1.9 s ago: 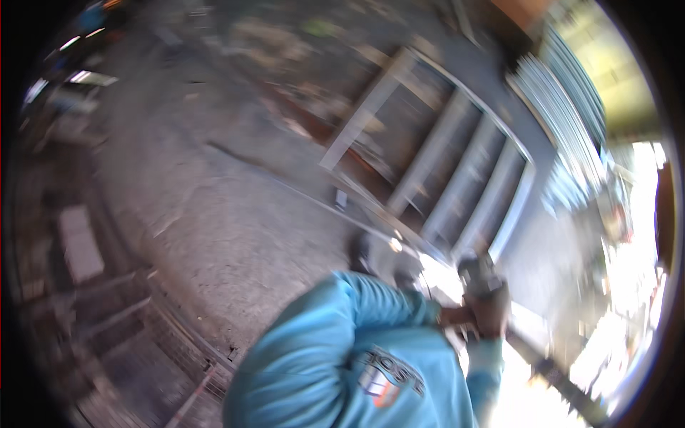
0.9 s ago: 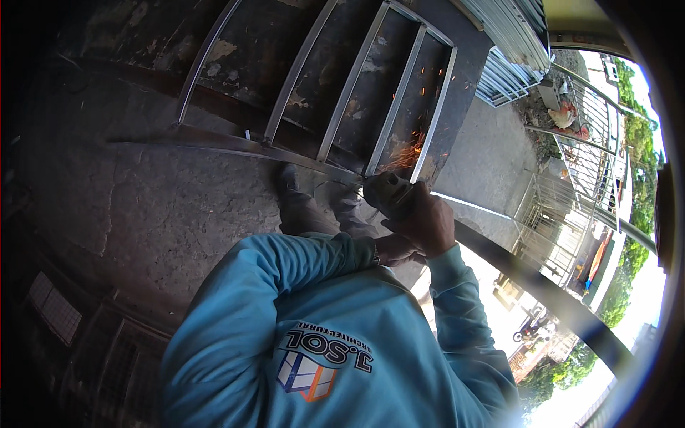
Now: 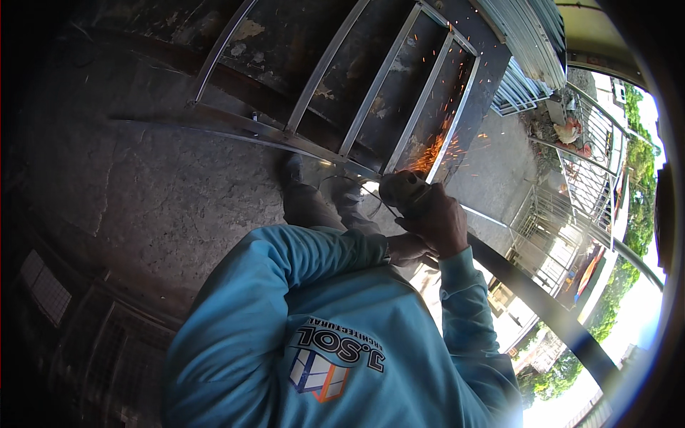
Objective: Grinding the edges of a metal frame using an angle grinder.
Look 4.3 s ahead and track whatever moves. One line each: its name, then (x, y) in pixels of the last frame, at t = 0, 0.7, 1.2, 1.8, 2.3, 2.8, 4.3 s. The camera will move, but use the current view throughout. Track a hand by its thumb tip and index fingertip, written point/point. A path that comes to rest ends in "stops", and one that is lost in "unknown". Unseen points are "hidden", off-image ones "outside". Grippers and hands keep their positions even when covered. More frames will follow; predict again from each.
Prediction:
angle grinder: (410, 196) (411, 201) (410, 199) (410, 196) (407, 197) (391, 180) (438, 216)
left hand: (444, 249)/(451, 250) (441, 260)/(449, 260) (443, 254)/(451, 255) (445, 256)/(455, 255) (438, 256)/(448, 255) (434, 234)/(426, 210) (470, 254)/(475, 247)
right hand: (403, 222)/(430, 194) (403, 227)/(430, 204) (403, 223)/(430, 198) (402, 221)/(431, 198) (399, 222)/(428, 198) (387, 208)/(411, 172) (434, 239)/(455, 215)

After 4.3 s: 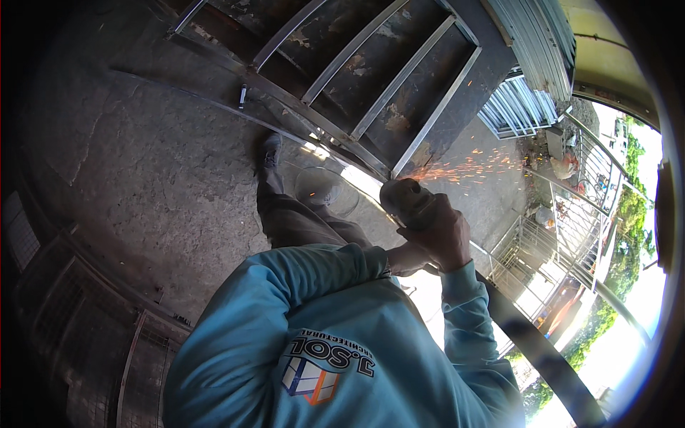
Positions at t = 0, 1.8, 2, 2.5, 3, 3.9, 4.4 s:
angle grinder: (412, 207) (447, 230) (443, 222) (433, 244) (392, 290) (411, 173) (362, 142)
metal frame with crossbars: (359, 62) (355, 31) (344, 26) (375, 50) (408, 76) (423, 57) (423, 57)
left hand: (445, 259)/(452, 253) (331, 94)/(322, 60) (339, 68)/(330, 43) (350, 96)/(353, 82) (378, 64)/(391, 61) (392, 255)/(398, 228) (402, 207)/(400, 182)
right hand: (403, 230)/(433, 206) (462, 243)/(446, 210) (470, 222)/(456, 193) (453, 258)/(438, 225) (411, 305)/(402, 271) (394, 196)/(432, 160) (343, 170)/(380, 133)

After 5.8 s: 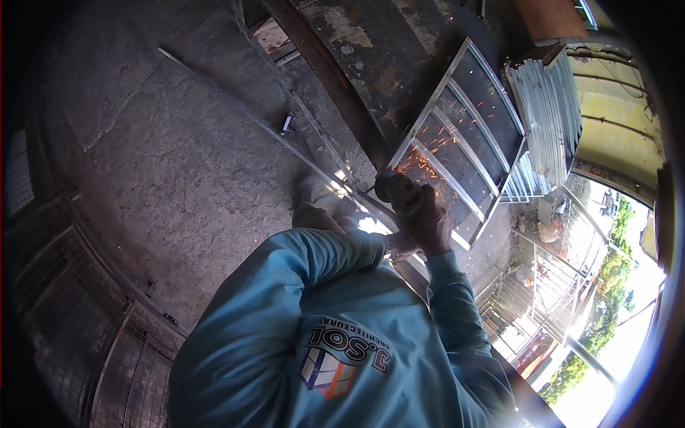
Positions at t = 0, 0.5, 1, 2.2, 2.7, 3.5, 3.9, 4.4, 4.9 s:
left hand: (429, 245)/(436, 240) (432, 244)/(439, 235) (420, 235)/(429, 233) (420, 242)/(427, 238) (406, 236)/(414, 235) (422, 243)/(429, 240) (431, 242)/(437, 239) stops
right hand: (395, 209)/(418, 188) (400, 209)/(420, 186) (401, 205)/(419, 184) (404, 204)/(420, 186) (401, 204)/(418, 181) (403, 203)/(420, 179) stops

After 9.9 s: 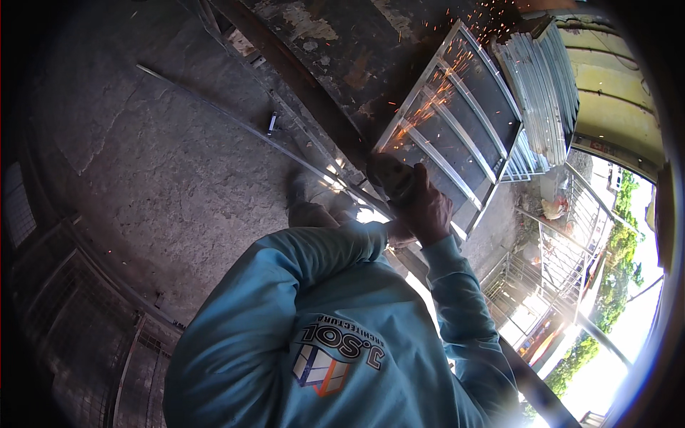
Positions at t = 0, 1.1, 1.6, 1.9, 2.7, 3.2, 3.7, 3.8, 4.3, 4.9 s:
left hand: (420, 231)/(427, 226) (433, 236)/(440, 230) (433, 236)/(440, 226) (427, 237)/(433, 229) (431, 233)/(438, 225) (428, 236)/(434, 229) (433, 232)/(440, 223) (434, 233)/(440, 225) (435, 236)/(443, 225) (437, 228)/(443, 224)

